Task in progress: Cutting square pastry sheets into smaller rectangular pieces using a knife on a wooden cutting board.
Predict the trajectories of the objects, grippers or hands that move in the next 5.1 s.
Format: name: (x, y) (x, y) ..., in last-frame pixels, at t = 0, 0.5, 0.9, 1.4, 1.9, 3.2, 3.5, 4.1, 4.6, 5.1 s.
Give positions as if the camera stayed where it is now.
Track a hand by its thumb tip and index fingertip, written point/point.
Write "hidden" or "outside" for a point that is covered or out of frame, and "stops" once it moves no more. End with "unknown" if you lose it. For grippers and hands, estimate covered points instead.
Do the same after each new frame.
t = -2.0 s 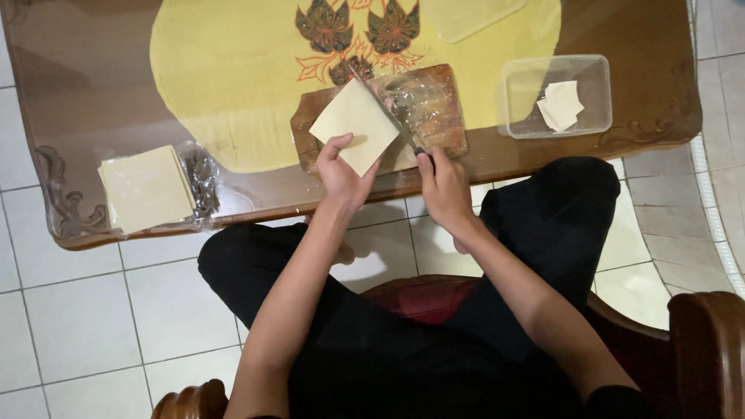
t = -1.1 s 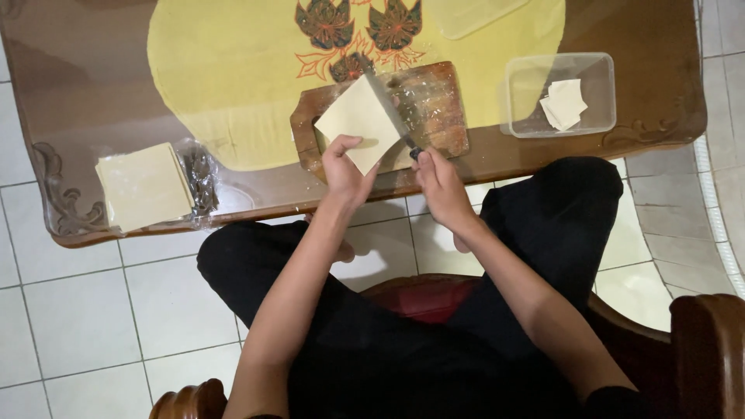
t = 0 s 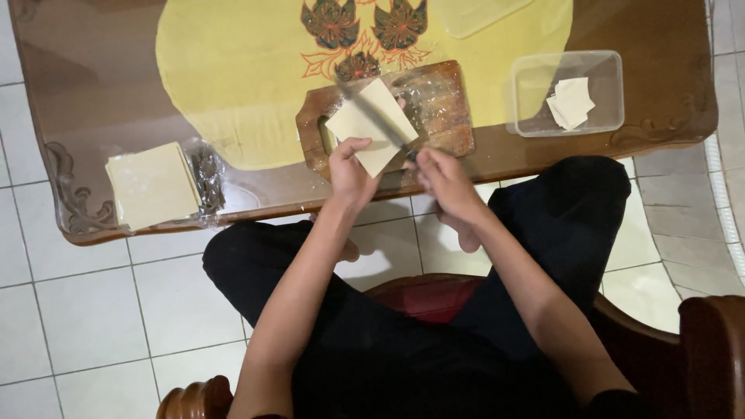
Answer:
black-handled kitchen knife: (388, 129) (406, 121) (421, 117) (381, 137) (384, 140) (380, 143) (409, 119) (376, 144) (399, 133) (389, 138)
left hand: (371, 135)/(378, 108) (368, 143)/(375, 121) (367, 140)/(371, 117) (372, 130)/(376, 102) (363, 135)/(370, 113) (369, 152)/(373, 137) (377, 147)/(376, 126) (363, 144)/(367, 124) (364, 139)/(371, 117) (362, 137)/(367, 117)
right hand: (423, 151)/(411, 171) (429, 150)/(420, 166) (438, 142)/(431, 157) (415, 159)/(405, 180) (413, 164)/(403, 183) (414, 163)/(398, 184) (437, 150)/(419, 172) (412, 167)/(395, 188) (419, 159)/(415, 170) (413, 160)/(403, 175)

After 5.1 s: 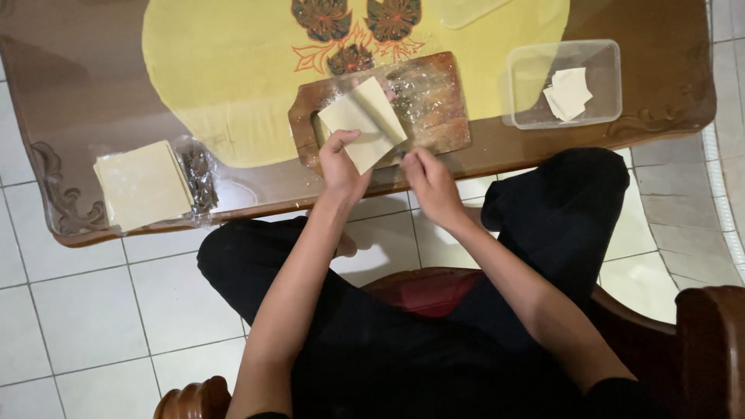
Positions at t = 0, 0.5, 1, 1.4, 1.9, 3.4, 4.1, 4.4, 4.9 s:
square pastry sheet: (363, 123) (378, 129) (434, 131) (413, 156) (356, 117) stops
black-handled kitchen knife: (385, 133) (435, 87) (501, 31) (369, 54) (398, 131) (397, 123) (371, 138) (391, 129) (370, 146)
left hand: (358, 132)/(363, 111) (374, 120)/(384, 94) (375, 125)/(409, 122) (404, 152)/(424, 145) (353, 128)/(353, 99) (360, 136)/(359, 117) (360, 127)/(361, 103) (357, 132)/(358, 114) (356, 136)/(360, 122)
right hand: (410, 155)/(400, 170) (409, 146)/(426, 140) (458, 84)/(483, 73) (380, 91)/(398, 93) (419, 160)/(421, 168) (418, 156)/(409, 169) (400, 172)/(394, 171) (412, 162)/(404, 177) (401, 169)/(388, 191)

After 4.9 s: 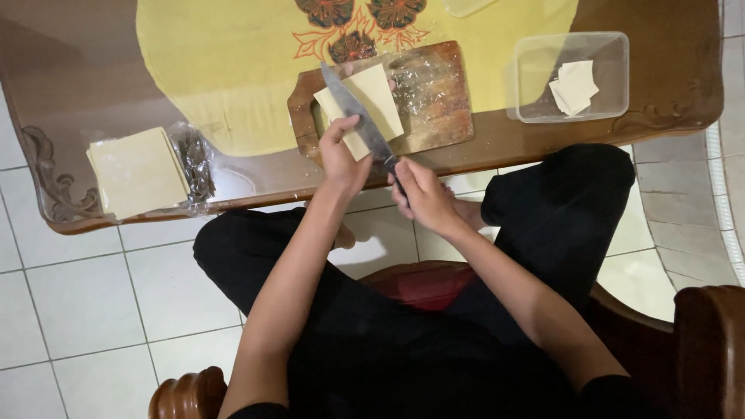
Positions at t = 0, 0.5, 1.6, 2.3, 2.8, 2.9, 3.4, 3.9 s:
square pastry sheet: (360, 111) (345, 108) (348, 105) (392, 116) (426, 124) (400, 123) (369, 106) (366, 105)
black-handled kitchen knife: (371, 136) (382, 122) (369, 133) (462, 83) (431, 127) (373, 145) (388, 134) (378, 132)
left hand: (356, 126)/(361, 111) (347, 118)/(347, 101) (344, 106)/(345, 87) (381, 129)/(385, 96) (370, 105)/(399, 92) (367, 106)/(393, 102) (363, 116)/(372, 95) (364, 115)/(374, 88)
right hand: (403, 160)/(388, 183) (409, 155)/(397, 172) (406, 160)/(395, 180) (420, 133)/(438, 132) (419, 135)/(430, 130) (398, 157)/(408, 156) (412, 157)/(404, 180) (402, 160)/(401, 164)

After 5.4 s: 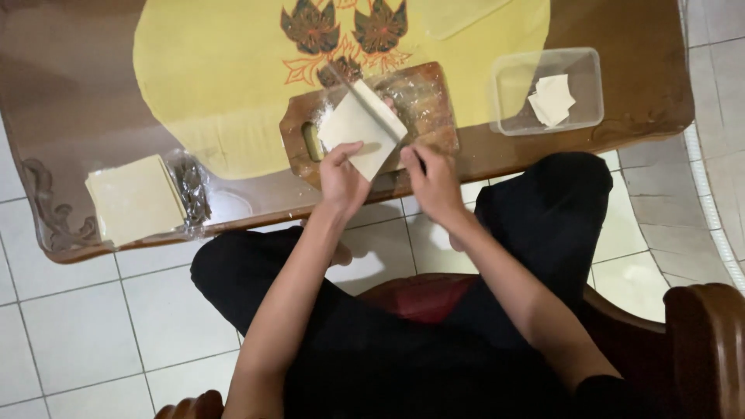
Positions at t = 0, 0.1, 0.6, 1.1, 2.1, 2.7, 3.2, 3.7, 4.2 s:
black-handled kitchen knife: (383, 125) (369, 146) (391, 116) (387, 136) (392, 127) (390, 128) (381, 137) (394, 127) (399, 122)
left hand: (362, 136)/(370, 115) (363, 138)/(372, 116) (363, 143)/(373, 123) (363, 144)/(373, 127) (357, 146)/(367, 135) (349, 145)/(358, 131) (354, 133)/(368, 123) (355, 141)/(365, 129) (353, 132)/(367, 122)
right hand: (405, 150)/(402, 164) (392, 168)/(392, 181) (411, 143)/(408, 155) (399, 161)/(402, 174) (406, 153)/(407, 164) (410, 154)/(405, 170) (400, 163)/(398, 177) (409, 151)/(409, 168) (416, 150)/(414, 165)

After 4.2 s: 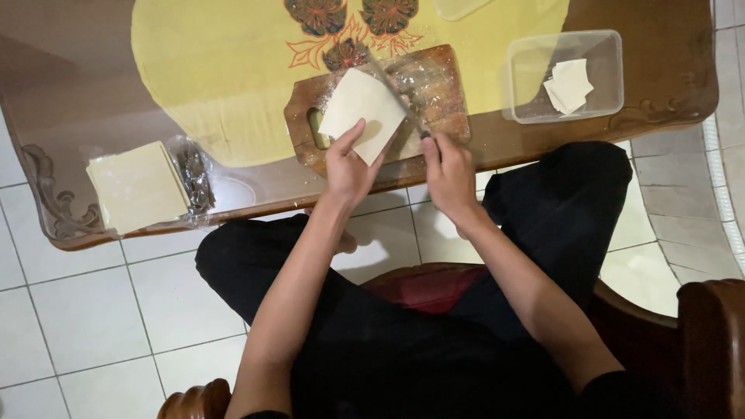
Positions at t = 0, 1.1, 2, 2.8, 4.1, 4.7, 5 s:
square pastry sheet: (362, 113) (367, 122) (370, 128) (355, 122) stops
black-handled kitchen knife: (409, 111) (372, 137) (422, 107) (389, 118) (383, 128) (398, 119) (372, 142)
left hand: (361, 120)/(376, 110) (364, 140)/(366, 123) (369, 133)/(373, 114) (349, 114)/(353, 93) (351, 120)/(356, 104) (344, 117)/(353, 102) (344, 121)/(354, 107)
right hand: (426, 139)/(423, 156) (396, 166)/(400, 175) (432, 132)/(423, 146) (413, 145)/(404, 165) (414, 150)/(394, 178) (417, 149)/(409, 162) (405, 158)/(391, 184)

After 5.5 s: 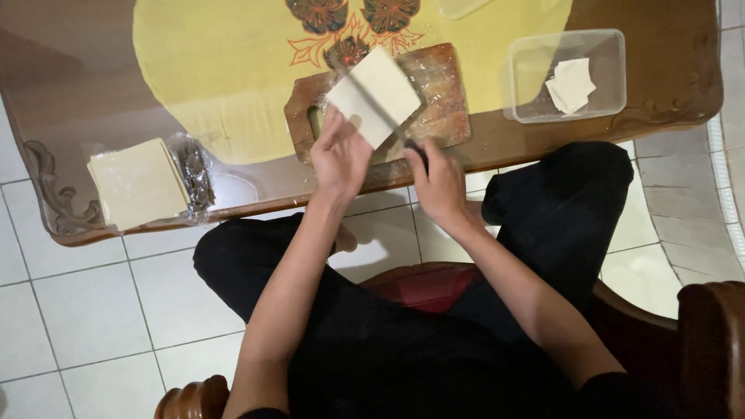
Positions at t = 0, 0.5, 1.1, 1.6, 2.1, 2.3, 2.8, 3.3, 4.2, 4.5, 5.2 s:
square pastry sheet: (374, 97) (370, 107) (379, 108) (403, 107) (399, 137) (396, 146) (360, 112) (356, 108) (358, 112) (361, 113) (353, 112)
black-handled kitchen knife: (388, 120) (380, 124) (465, 84) (480, 65) (462, 67) (451, 73) (362, 133) (389, 127) (392, 118) (398, 114) (408, 109)
left hand: (345, 116)/(347, 91) (351, 120)/(360, 92) (380, 129)/(380, 110) (341, 109)/(368, 101) (350, 112)/(395, 109) (391, 136)/(414, 139) (358, 146)/(356, 131) (359, 144)/(360, 123) (352, 137)/(348, 123) (360, 132)/(356, 115) (347, 125)/(349, 100)
right hand: (405, 149)/(411, 160) (411, 155)/(401, 170) (446, 126)/(442, 137) (437, 122)/(460, 115) (432, 135)/(452, 117) (429, 136)/(446, 122) (399, 165)/(389, 183) (400, 152)/(395, 157) (406, 146)/(406, 148) (409, 145)/(405, 150) (414, 137)/(412, 144)

